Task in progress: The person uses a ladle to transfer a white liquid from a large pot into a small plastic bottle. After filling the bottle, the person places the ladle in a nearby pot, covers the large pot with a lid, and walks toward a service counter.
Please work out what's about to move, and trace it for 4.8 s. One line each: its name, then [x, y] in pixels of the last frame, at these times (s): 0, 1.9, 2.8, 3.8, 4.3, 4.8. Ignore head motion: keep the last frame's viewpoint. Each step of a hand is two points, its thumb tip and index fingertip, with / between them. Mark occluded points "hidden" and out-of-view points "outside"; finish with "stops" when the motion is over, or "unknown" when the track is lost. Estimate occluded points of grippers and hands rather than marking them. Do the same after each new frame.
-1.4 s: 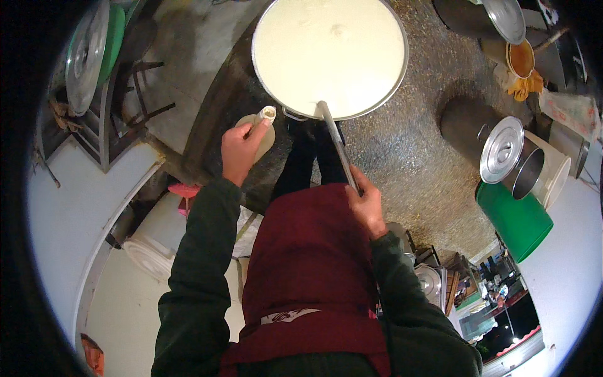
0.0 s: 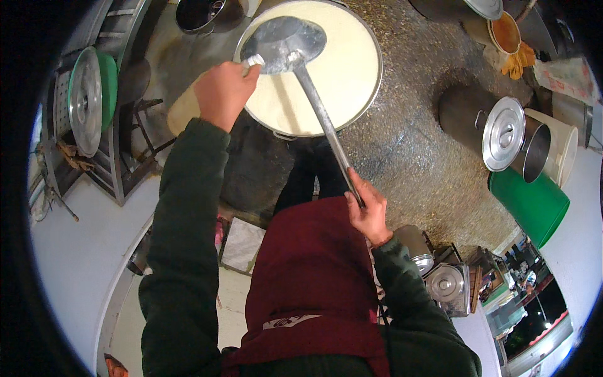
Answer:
long-handled metal ladle: [307, 87] [332, 75] [333, 114] [335, 120] [354, 111] [402, 52]
small plastic bottle: [191, 107] [229, 212] [238, 233] [236, 223] [229, 206] [194, 152]
left hand: [258, 66]/[238, 80] [234, 224]/[241, 227] [236, 244]/[242, 244] [233, 237]/[239, 237] [222, 218]/[228, 219] [181, 174]/[185, 169]
right hand: [350, 193]/[352, 168] [332, 94]/[330, 81] [341, 151]/[341, 132] [367, 190]/[367, 165] [412, 228]/[415, 193] [487, 184]/[470, 153]

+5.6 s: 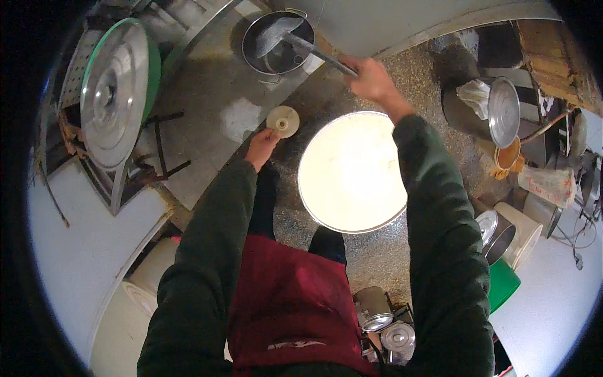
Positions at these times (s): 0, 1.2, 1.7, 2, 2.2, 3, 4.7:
small plastic bottle: [283, 122] [326, 74] [323, 68] [323, 68] [323, 68] [323, 68] hidden
large round steel lid with knob: [113, 94] [113, 94] [113, 94] [113, 94] [118, 100] [162, 116] [345, 148]
left hand: [279, 133]/[280, 135] [321, 90]/[310, 77] [221, 127]/[219, 121] [115, 132]/[111, 133] [110, 114]/[103, 115] [148, 131]/[138, 117] [324, 206]/[323, 192]
right hand: [347, 77]/[340, 61] [323, 265]/[322, 256] [330, 254]/[328, 246] [326, 244]/[324, 237] [321, 244]/[320, 237] [328, 264]/[326, 257] [363, 312]/[365, 309]

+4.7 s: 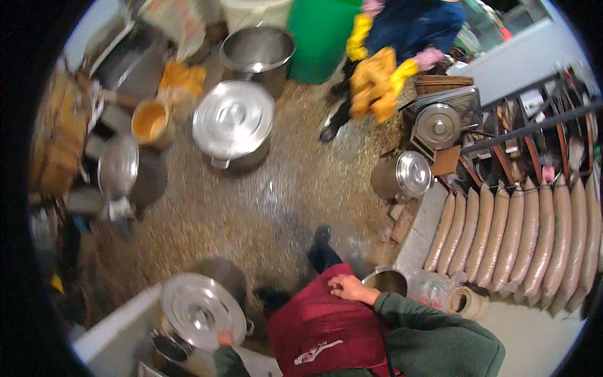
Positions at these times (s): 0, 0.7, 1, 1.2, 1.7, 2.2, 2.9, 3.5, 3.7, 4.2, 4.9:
left hand: [238, 328]/[231, 328] [314, 161]/[308, 162] [362, 96]/[356, 99] [360, 82]/[354, 85] [370, 42]/[366, 45] [382, 10]/[381, 11] [397, 1]/[396, 1] outside outside outside outside
right hand: [332, 292]/[330, 285] [399, 165]/[402, 171] [413, 131]/[411, 135] [418, 103]/[416, 103] [415, 46]/[414, 45] [422, 25]/[421, 27] [423, 6]/[424, 8] [430, 2]/[430, 2] [432, 3]/[432, 3] [434, 1]/outside outside

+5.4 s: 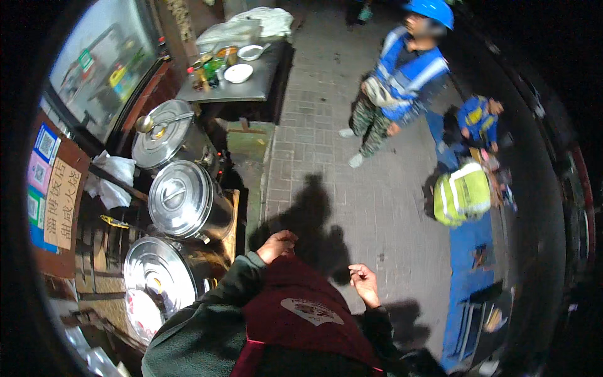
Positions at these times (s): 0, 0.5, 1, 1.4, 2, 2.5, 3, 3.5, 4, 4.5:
thin clear plastic bag: hidden hidden hidden hidden hidden [120, 165] [121, 163] [144, 161] [221, 128] [241, 95]
left hand: [292, 244]/[295, 239] [282, 143]/[281, 141] [244, 152]/[243, 153] [260, 182]/[260, 181] [240, 213]/[240, 213] [245, 211]/[244, 212] [242, 208]/[243, 208] [207, 175]/[201, 179] [222, 138]/[225, 136] [234, 92]/[239, 94]
right hand: [351, 273]/[349, 269] [323, 162]/[322, 161] [253, 111]/[249, 111] [157, 155]/[155, 152] [120, 160]/[118, 161] [126, 156]/[128, 156] [131, 159]/[132, 153] [160, 155]/[157, 150] [241, 134]/[242, 133] [257, 88]/[248, 91]

